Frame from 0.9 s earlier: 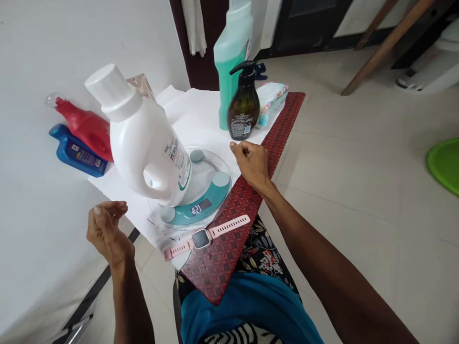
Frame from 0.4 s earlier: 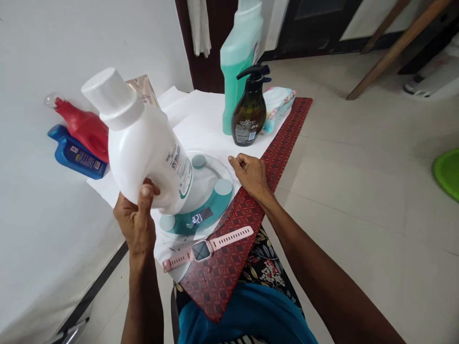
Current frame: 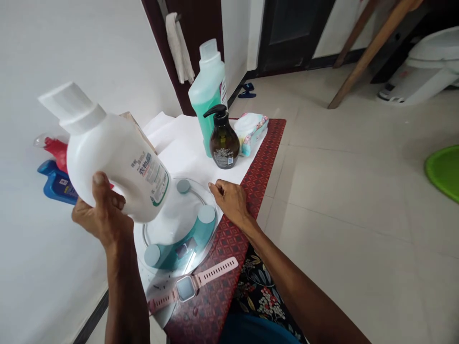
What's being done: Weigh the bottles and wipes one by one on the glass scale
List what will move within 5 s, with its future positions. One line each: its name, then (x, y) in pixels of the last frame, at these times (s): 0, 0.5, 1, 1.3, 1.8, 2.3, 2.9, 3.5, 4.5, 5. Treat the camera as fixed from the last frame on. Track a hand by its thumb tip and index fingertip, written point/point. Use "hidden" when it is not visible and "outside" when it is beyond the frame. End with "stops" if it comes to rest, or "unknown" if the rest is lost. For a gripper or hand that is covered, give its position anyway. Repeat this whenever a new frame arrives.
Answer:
large white detergent bottle: (117, 161) (176, 106) (182, 107) stops
beige squeeze tube: (138, 131) (138, 131) (138, 131) (138, 131) (136, 132) (134, 181) (144, 189) (139, 181) (189, 136) (189, 136)
left hand: (102, 169)/(108, 194) (156, 99)/(164, 119) (161, 111)/(164, 124) (139, 135)/(120, 136) (146, 131)/(135, 137) (158, 187)/(142, 180) (144, 212)/(121, 191) (166, 189)/(146, 182) (156, 157)/(135, 151) (131, 150)/(117, 149)

